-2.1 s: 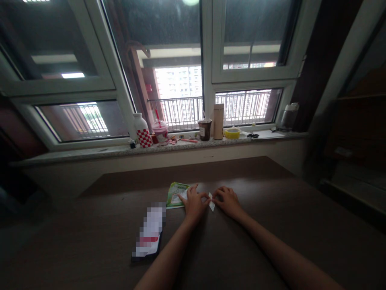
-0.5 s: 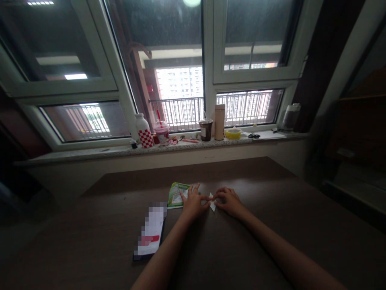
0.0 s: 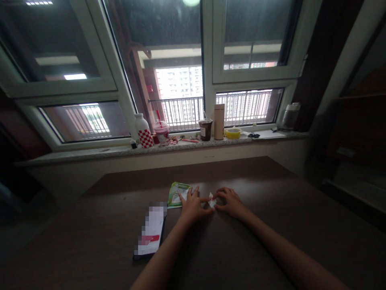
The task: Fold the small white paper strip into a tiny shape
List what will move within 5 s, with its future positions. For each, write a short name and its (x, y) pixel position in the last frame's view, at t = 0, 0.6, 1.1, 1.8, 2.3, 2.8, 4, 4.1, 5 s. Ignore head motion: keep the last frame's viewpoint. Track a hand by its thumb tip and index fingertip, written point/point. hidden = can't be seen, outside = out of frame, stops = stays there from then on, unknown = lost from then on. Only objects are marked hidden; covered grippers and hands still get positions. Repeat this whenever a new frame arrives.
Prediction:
left hand: (214, 211)/(210, 199) (211, 205)/(210, 200) (208, 200)/(210, 198) (214, 212)/(210, 199) (209, 207)/(210, 199) (210, 205)/(210, 198) (208, 199)/(207, 194) (207, 199)/(206, 192) (209, 202)/(210, 200)
right hand: (216, 207)/(213, 199) (216, 213)/(213, 199) (215, 200)/(214, 199) (216, 207)/(214, 200) (216, 211)/(214, 200) (215, 213)/(214, 201) (215, 198)/(217, 199) stops

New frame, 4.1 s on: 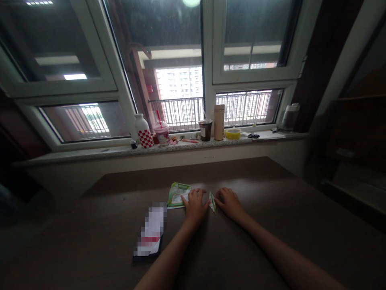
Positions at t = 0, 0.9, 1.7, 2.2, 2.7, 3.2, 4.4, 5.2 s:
left hand: (207, 199)/(206, 193) (209, 202)/(210, 200) stops

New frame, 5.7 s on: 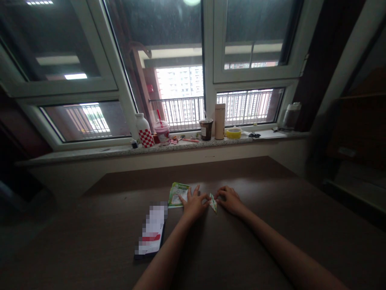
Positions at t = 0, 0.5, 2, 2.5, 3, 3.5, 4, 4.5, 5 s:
right hand: (217, 201)/(215, 198) (217, 201)/(215, 199) (217, 210)/(215, 200) (216, 211)/(215, 200) (218, 203)/(213, 202) stops

